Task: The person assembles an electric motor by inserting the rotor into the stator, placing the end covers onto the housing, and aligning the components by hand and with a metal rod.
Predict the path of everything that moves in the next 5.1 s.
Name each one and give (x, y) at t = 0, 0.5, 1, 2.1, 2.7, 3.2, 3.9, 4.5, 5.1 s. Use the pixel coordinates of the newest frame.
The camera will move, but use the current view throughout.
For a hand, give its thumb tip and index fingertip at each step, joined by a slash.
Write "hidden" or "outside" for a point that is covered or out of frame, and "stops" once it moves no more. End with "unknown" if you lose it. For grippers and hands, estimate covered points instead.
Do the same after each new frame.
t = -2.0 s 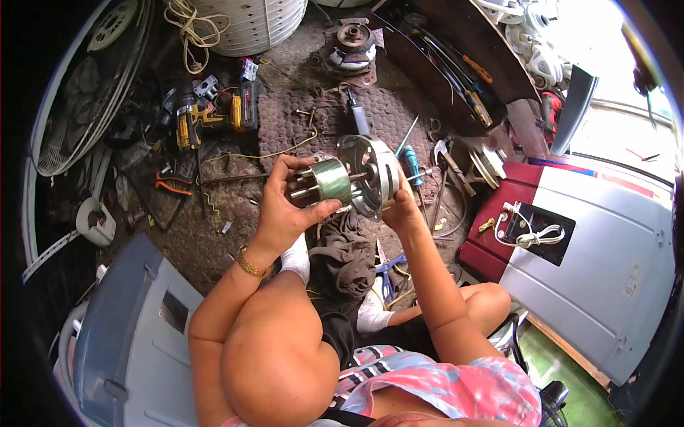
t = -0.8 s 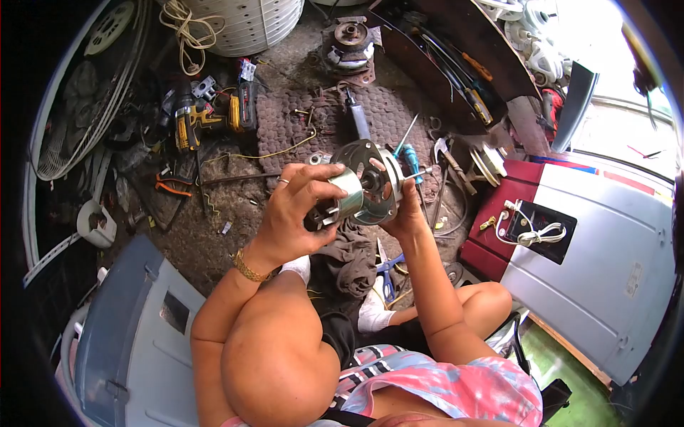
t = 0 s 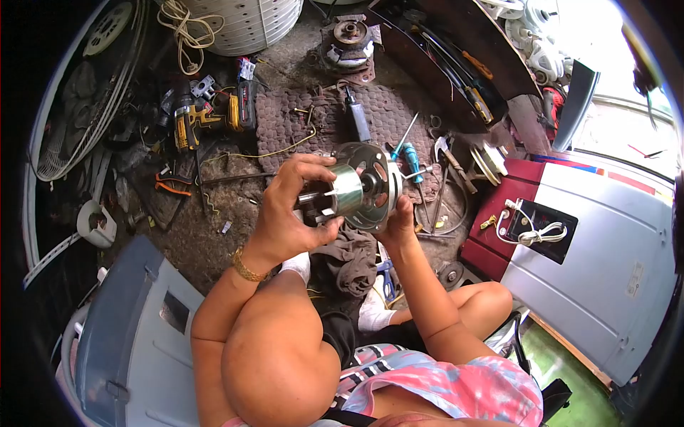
cylindrical metal rotor with shaft: (342, 190) (338, 191) (341, 190) (357, 193) (359, 193) hidden hidden hidden hidden
silver slotted motor end cover: (373, 185) (369, 185) (370, 182) (375, 192) (381, 189) (342, 188) (331, 192) stops
left hand: (337, 220)/(330, 179) (337, 216)/(319, 172) (332, 215)/(328, 177) (355, 221)/(339, 171) (286, 170)/(285, 155) (279, 173)/(278, 163) (286, 178)/(283, 169) (299, 185)/(292, 171) (323, 207)/(308, 170)
right hand: (405, 197)/(367, 159) (404, 199)/(368, 158) (410, 186)/(362, 158) (402, 213)/(361, 171) (377, 219)/(399, 176) (342, 214)/(357, 182) (336, 219)/(340, 189) (330, 213)/(338, 187) (328, 215)/(348, 170)

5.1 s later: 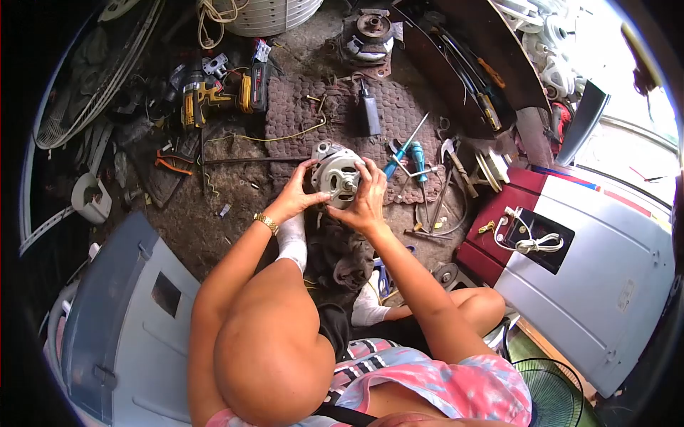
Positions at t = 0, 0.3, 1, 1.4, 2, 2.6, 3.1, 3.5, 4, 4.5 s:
left hand: (328, 197)/(316, 158) (325, 190)/(316, 160) (329, 191)/(321, 162) (328, 186)/(319, 160) (331, 187)/(320, 160) (331, 186)/(324, 155) (330, 185)/(310, 150) (332, 175)/(318, 139) (308, 141)/(297, 122) (328, 98)/(325, 92)
right hand: (332, 205)/(358, 162) (326, 203)/(367, 159) (324, 203)/(359, 162) (369, 181)/(357, 173) (365, 175)/(353, 188) (345, 174)/(345, 185) (364, 154)/(373, 145) (368, 150)/(375, 146) (334, 258)/(351, 229) (355, 237)/(358, 230)

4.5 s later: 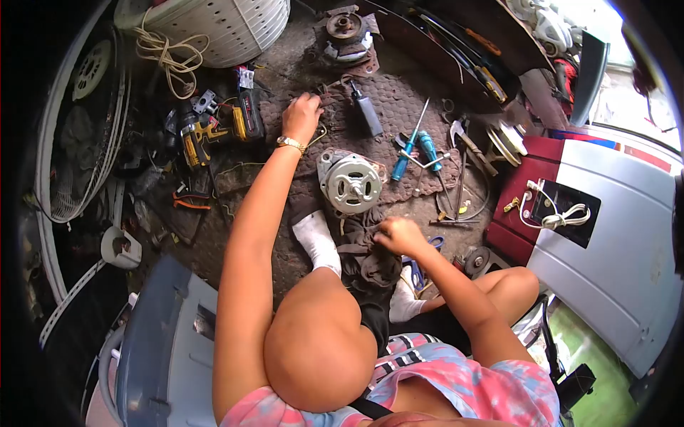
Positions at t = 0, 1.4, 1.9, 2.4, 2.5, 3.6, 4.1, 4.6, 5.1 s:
motor stator housing: (339, 168) (347, 175) (349, 174) (342, 169) (342, 168) (328, 185) (336, 177) stops
left hand: (321, 109)/(317, 104) (326, 176)/(330, 179) (343, 198)/(326, 171) (331, 190)/(331, 181) (331, 189)/(329, 180) (324, 199)/(308, 190) (337, 194)/(317, 185) (344, 194)/(322, 179) (344, 191)/(325, 177)
right hand: (379, 239)/(380, 231) (371, 165)/(368, 158) (372, 163)/(369, 156) (360, 161)/(361, 155) (359, 160)/(359, 155) (329, 129)/(329, 126) (349, 183)/(332, 174) (352, 185)/(347, 177) (353, 189)/(350, 180)

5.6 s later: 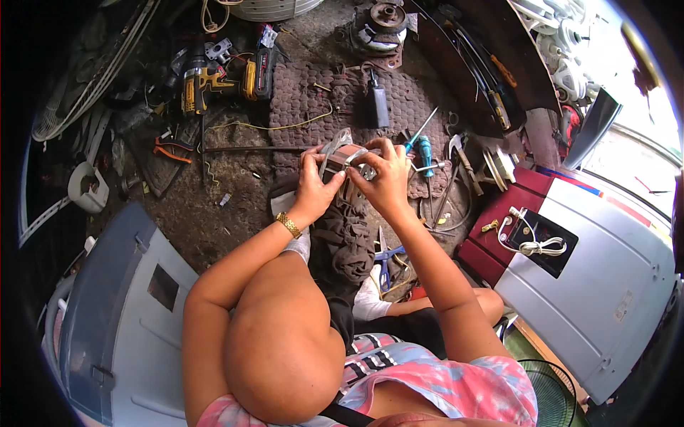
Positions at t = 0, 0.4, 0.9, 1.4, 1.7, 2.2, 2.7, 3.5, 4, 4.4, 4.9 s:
motor stator housing: (339, 157) (340, 157) (338, 157) (340, 157) (339, 157) (340, 157) (341, 157) (339, 157) (340, 155) (343, 162) (353, 164)
small silver socket wrench: (421, 170) (421, 170) (421, 170) (421, 170) (421, 170) (421, 170) (421, 170) (421, 170) (421, 170) (411, 153) (445, 183)
left hand: (342, 174)/(324, 154) (342, 174)/(324, 155) (342, 174)/(324, 155) (343, 174)/(325, 157) (342, 175)/(325, 157) (343, 175)/(325, 157) (344, 175)/(325, 157) (342, 175)/(325, 156) (341, 173)/(326, 156) (345, 176)/(327, 157) (373, 187)/(337, 156)
right hand: (352, 172)/(358, 163) (352, 171)/(356, 162) (353, 171)/(358, 164) (353, 172)/(359, 163) (353, 172)/(358, 165) (351, 172)/(358, 166) (357, 173)/(359, 164) (356, 173)/(358, 163) (363, 178)/(363, 160) (402, 166)/(405, 150) (434, 184)/(432, 177)

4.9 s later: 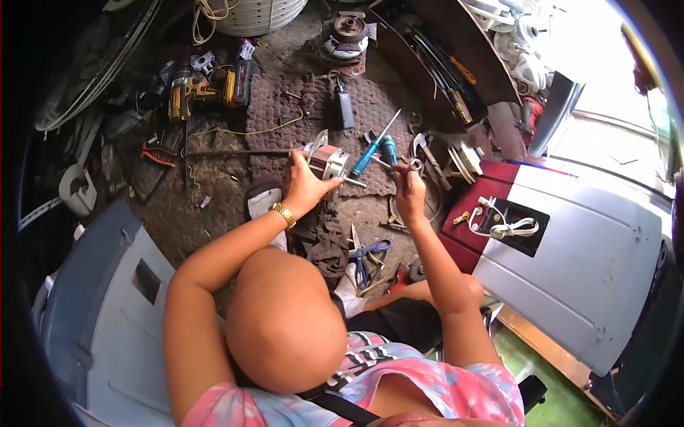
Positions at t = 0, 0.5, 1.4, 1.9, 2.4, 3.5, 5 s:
small silver socket wrench: (404, 168) (370, 187) (370, 191) (373, 191) (368, 191) stops
right hand: (397, 174)/(395, 168) (371, 188)/(367, 184) (377, 190)/(372, 179) (377, 188)/(388, 180) (376, 179)/(388, 176) (372, 180)/(366, 183) (371, 176)/(367, 182)

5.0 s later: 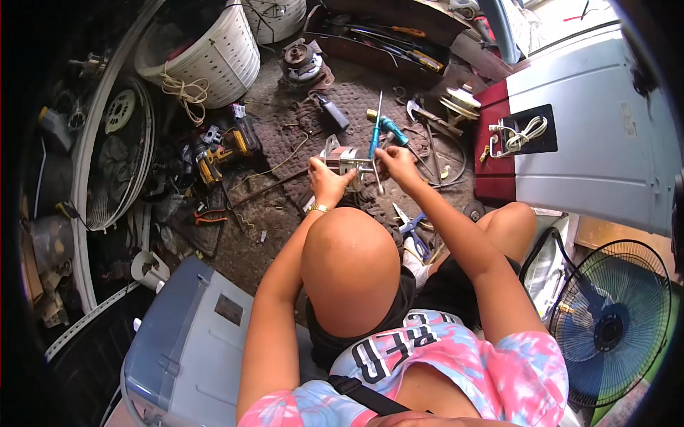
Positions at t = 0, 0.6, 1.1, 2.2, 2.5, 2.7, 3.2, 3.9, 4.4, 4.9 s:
silver slotted motor end cover: (349, 165) (348, 165) (343, 161) (361, 164) (363, 161) (366, 159) (371, 159) (367, 158) stops
motor stator housing: (336, 157) (333, 158) (328, 154) (343, 166) (346, 163) stops
small silver socket wrench: (374, 162) (370, 157) (358, 154) (391, 159) (396, 154) stops
long T-handle metal rod wrench: (269, 187) (269, 187) (269, 187) (269, 187) (272, 188) (273, 190) (269, 192) (285, 172) (297, 168) (288, 162)
left hand: (353, 171)/(322, 158) (350, 172)/(319, 160) (346, 169)/(316, 159) (320, 163)/(309, 159) (234, 191)/(225, 196) (230, 199)/(225, 204) (222, 202)/(215, 204) (230, 166)/(225, 163) (244, 162)/(239, 160) (232, 149)/(227, 148)
right hand: (373, 151)/(375, 157) (371, 162)/(373, 160) (379, 163)/(359, 146) (374, 153)/(374, 150) (376, 149)/(379, 148) (379, 149)/(386, 151) stops

